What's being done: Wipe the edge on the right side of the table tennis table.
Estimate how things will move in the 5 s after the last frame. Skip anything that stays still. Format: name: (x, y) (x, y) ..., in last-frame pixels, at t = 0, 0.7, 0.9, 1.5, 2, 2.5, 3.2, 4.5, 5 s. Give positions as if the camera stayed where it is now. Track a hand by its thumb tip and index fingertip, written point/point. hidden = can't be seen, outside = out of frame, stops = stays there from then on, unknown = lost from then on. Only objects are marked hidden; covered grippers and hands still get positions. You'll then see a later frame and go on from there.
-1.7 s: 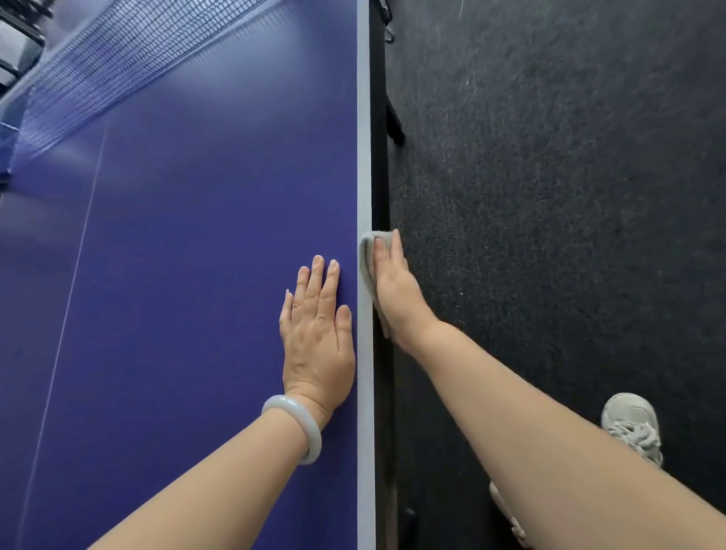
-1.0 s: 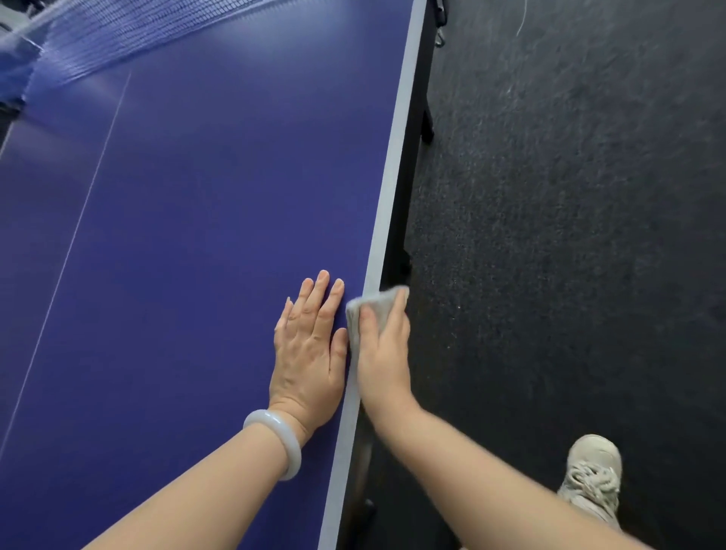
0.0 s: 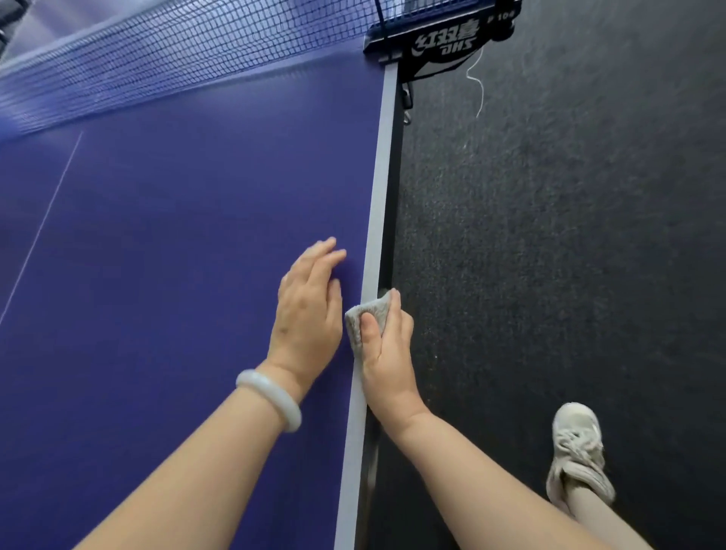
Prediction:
small gray cleaning cloth: (368, 316) (384, 257) (376, 212) (386, 82) (382, 92) (379, 134) (376, 226) outside outside
left hand: (327, 283)/(338, 254) (347, 233)/(345, 196) (349, 228)/(345, 196) (348, 232)/(346, 199) (347, 233)/(346, 200) (350, 231)/(346, 198) (335, 231)/(342, 195) (284, 537)/(277, 475) (282, 528)/(275, 473)
right hand: (368, 314)/(394, 287) (375, 254)/(399, 229) (376, 203)/(399, 191) (387, 72)/(391, 99) (383, 86)/(396, 84) (379, 124)/(399, 123) (380, 220)/(399, 211) outside outside/(372, 549)

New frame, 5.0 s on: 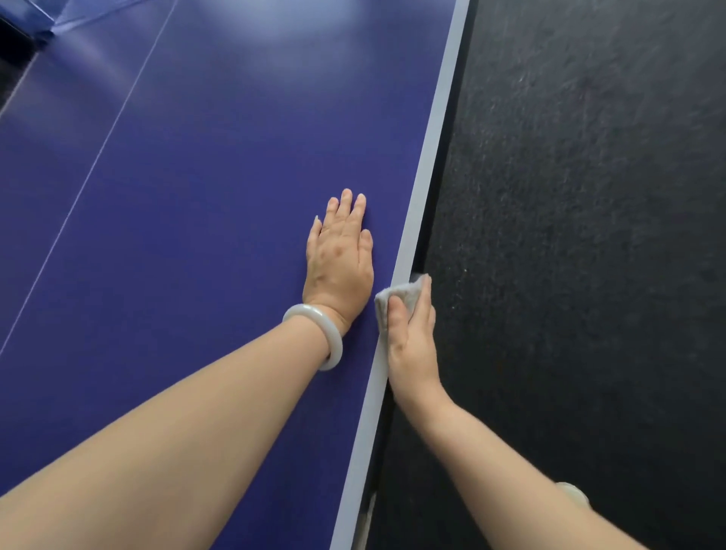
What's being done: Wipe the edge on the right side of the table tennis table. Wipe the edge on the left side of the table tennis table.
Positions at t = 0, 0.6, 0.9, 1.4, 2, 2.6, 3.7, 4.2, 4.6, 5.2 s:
small gray cleaning cloth: (397, 298) (390, 301) (350, 509) outside outside outside outside outside outside outside
left hand: (358, 230)/(356, 194) (312, 428)/(315, 380) (293, 493)/(288, 438) outside outside outside outside outside outside outside
right hand: (396, 295)/(425, 271) (392, 306)/(417, 288) (337, 519)/(382, 468) outside outside outside outside outside unknown

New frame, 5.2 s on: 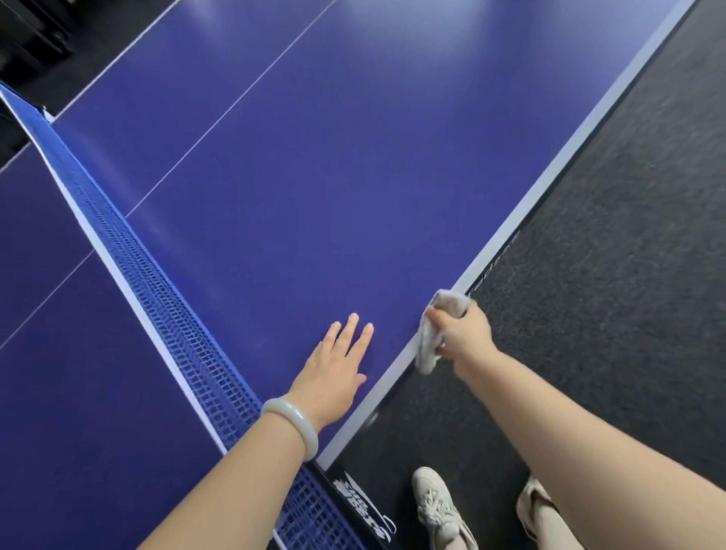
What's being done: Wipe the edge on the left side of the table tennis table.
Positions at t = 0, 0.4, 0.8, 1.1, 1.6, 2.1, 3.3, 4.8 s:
small gray cleaning cloth: (436, 325) (447, 310) (480, 272) (457, 303) (373, 399) (396, 360) (488, 266) (495, 248)
left hand: (362, 371)/(366, 321) (430, 261)/(418, 224) (430, 259)/(421, 228) (430, 260)/(421, 228) (426, 257)/(420, 226) (428, 254)/(421, 222) (427, 256)/(420, 224) (482, 195)/(482, 166)
right hand: (424, 314)/(427, 318) (433, 304)/(472, 295) (477, 259)/(493, 266) (447, 299)/(475, 294) (353, 384)/(408, 383) (356, 356)/(427, 348) (479, 245)/(510, 249) (492, 235)/(520, 235)

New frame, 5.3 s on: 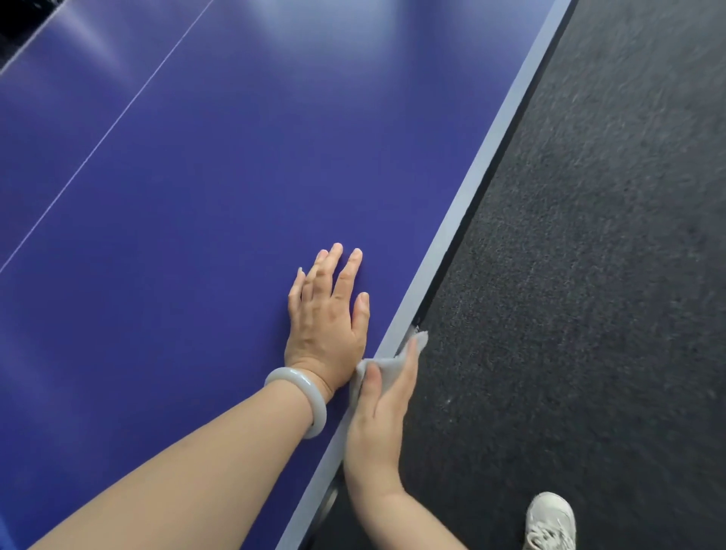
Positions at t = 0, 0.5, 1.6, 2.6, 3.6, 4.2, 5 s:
small gray cleaning cloth: (387, 367) (390, 363) (459, 212) (501, 126) (483, 192) (498, 145) (538, 62)
left hand: (358, 292)/(352, 251) (359, 293)/(353, 251) (364, 295)/(357, 254) (444, 127)/(432, 104) (441, 132)/(433, 109) (447, 133)/(434, 106) outside
right hand: (375, 366)/(417, 334) (382, 354)/(424, 331) (460, 199)/(486, 200) (504, 106)/(527, 125) (481, 185)/(509, 172) (503, 129)/(521, 136) (534, 53)/(570, 38)

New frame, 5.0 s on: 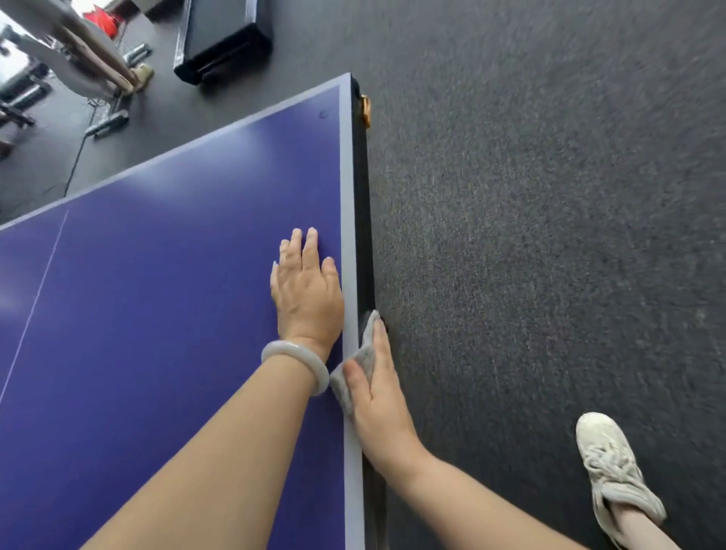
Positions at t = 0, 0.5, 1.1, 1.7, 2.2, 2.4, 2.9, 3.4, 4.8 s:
small gray cleaning cloth: (357, 365) (355, 253) (348, 201) (343, 97) (345, 97) (347, 144) (347, 117) (348, 142) (356, 347)
left hand: (323, 260)/(307, 231) (320, 263)/(308, 233) (321, 267)/(310, 234) (319, 268)/(310, 237) (320, 264)/(309, 234) (320, 267)/(309, 236) (319, 269)/(311, 237) (320, 270)/(309, 238) (294, 458)/(277, 408)
right hand: (348, 359)/(376, 315) (356, 240)/(374, 223) (336, 199)/(366, 174) (331, 104)/(357, 82) (335, 101)/(361, 82) (336, 146)/(365, 123) (339, 111)/(363, 119) (339, 131)/(369, 142) (340, 351)/(375, 307)

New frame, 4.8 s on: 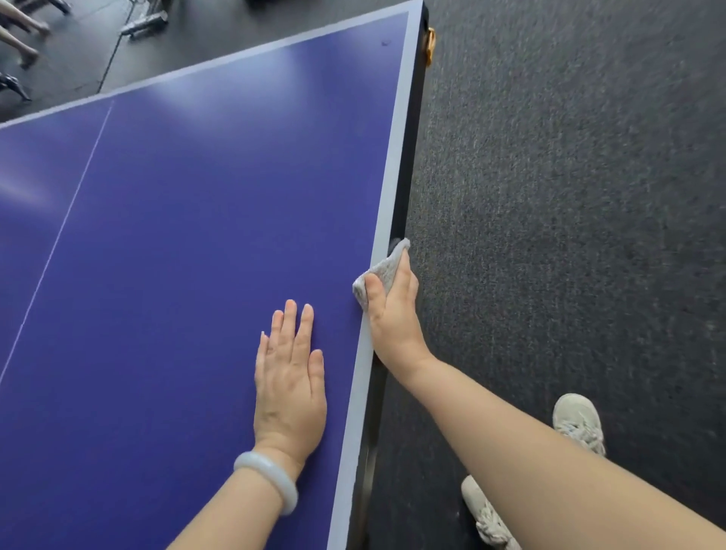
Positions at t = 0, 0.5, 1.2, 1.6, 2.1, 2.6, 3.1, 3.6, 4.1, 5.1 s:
small gray cleaning cloth: (381, 272) (373, 317) (380, 291) (359, 439) (348, 511) (346, 509) (345, 514) outside outside outside
left hand: (312, 353)/(302, 311) (305, 352)/(301, 309) (309, 349)/(300, 306) (310, 348)/(302, 307) (295, 389)/(304, 358) outside outside outside outside outside
right hand: (368, 271)/(406, 240) (362, 312)/(401, 277) (370, 289)/(403, 260) (345, 443)/(389, 391) (329, 518)/(378, 465) (328, 525)/(373, 466) (334, 525)/(376, 470) outside outside outside

